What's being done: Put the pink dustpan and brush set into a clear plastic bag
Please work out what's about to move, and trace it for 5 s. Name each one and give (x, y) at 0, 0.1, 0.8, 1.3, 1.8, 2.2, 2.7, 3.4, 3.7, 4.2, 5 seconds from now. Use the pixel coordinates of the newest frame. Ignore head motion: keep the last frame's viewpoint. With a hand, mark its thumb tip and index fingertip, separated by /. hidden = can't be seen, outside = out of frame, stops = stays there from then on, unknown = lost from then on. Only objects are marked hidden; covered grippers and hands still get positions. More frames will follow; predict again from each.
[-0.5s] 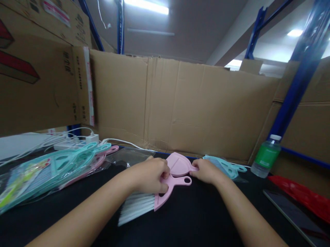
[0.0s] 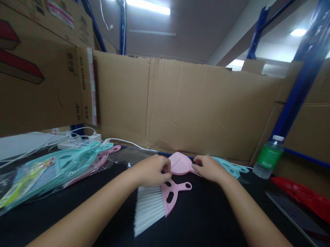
pink brush with white bristles: (162, 196) (162, 196) (162, 196) (162, 196) (162, 196) (162, 196) (162, 196) (162, 196) (162, 196) (162, 196) (161, 203)
left hand: (168, 176)/(168, 175) (167, 163)/(165, 166) (159, 155)/(155, 160) (160, 156)/(157, 161) (160, 156)/(156, 162) (160, 156)/(156, 161) (160, 156)/(156, 162) (160, 156)/(156, 161) (162, 158)/(158, 163) (172, 185)/(169, 183) (170, 203)/(170, 192)
right hand: (193, 164)/(193, 165) (195, 162)/(194, 163) (199, 154)/(197, 157) (197, 156)/(195, 158) (196, 156)/(194, 158) (196, 156)/(193, 159) (196, 156)/(193, 159) (196, 156)/(193, 159) (196, 157)/(193, 160) (193, 159)/(192, 162) (195, 174)/(191, 168)

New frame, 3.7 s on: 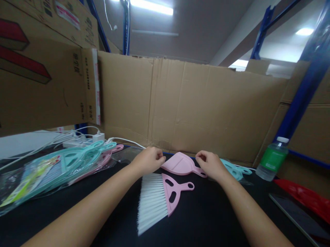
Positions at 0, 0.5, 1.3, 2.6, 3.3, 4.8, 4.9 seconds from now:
pink brush with white bristles: (164, 195) (165, 196) (163, 203) (160, 197) (164, 197) (170, 198) (172, 198)
pink dustpan: (180, 164) (180, 164) (180, 164) (161, 210) (165, 205) (172, 202) (174, 202)
left hand: (165, 158)/(160, 163) (175, 185)/(171, 183) (172, 203)/(172, 192) (170, 191)/(168, 183) (171, 192)/(169, 187) (178, 187)/(175, 191) (179, 185)/(176, 191)
right hand: (198, 158)/(195, 160) (196, 159)/(194, 162) (197, 174)/(194, 168) (188, 196)/(178, 178) (182, 183)/(178, 177) (189, 181)/(183, 175) (190, 179)/(185, 173)

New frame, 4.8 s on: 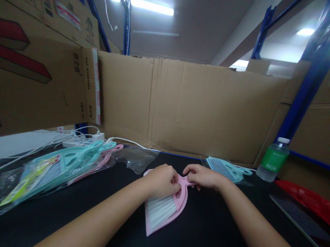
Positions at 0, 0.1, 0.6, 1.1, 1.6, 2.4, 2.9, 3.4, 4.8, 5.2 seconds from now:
pink brush with white bristles: (169, 198) (172, 199) (177, 186) (177, 186) (177, 186) (179, 186) (188, 181) (192, 194) (177, 193) (177, 188)
pink dustpan: (171, 203) (173, 203) (177, 190) (177, 190) (177, 190) (178, 190) (189, 186) (193, 197) (179, 196) (179, 191)
clear plastic bag: (136, 158) (136, 158) (136, 158) (142, 158) (152, 146) (156, 137) (153, 145) (156, 157) (157, 172) (159, 175)
left hand: (178, 188)/(174, 191) (179, 185)/(175, 191) (161, 158)/(161, 156) (126, 159)/(138, 145) (144, 142)/(145, 144) (147, 135)/(146, 135) (147, 138)/(147, 139) (151, 146)/(152, 149) (154, 152)/(156, 157) (157, 156)/(159, 155)
right hand: (189, 181)/(183, 175) (189, 179)/(184, 173) (192, 167)/(191, 159) (192, 164)/(190, 160) (191, 163)/(189, 160) (187, 178)/(191, 178) (189, 167)/(188, 167) (186, 173)/(183, 172) (182, 172)/(178, 170) (184, 168)/(189, 164)

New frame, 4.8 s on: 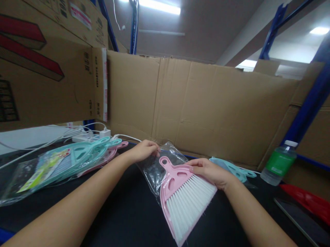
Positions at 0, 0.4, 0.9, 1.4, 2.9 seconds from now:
pink brush with white bristles: (180, 190) (181, 185) (178, 184) (176, 180) (167, 160)
pink dustpan: (182, 193) (182, 189) (179, 187) (177, 184) (168, 162)
clear plastic bag: (161, 169) (164, 172) (165, 173) (168, 174) (168, 168)
left hand: (158, 149)/(160, 154) (162, 153)/(163, 153) (163, 154)/(162, 156) (162, 152)/(161, 154) (148, 141)/(148, 143)
right hand: (186, 170)/(181, 169) (187, 166)/(193, 163) (186, 165)/(188, 158) (186, 164)/(186, 163) (192, 168)/(191, 163)

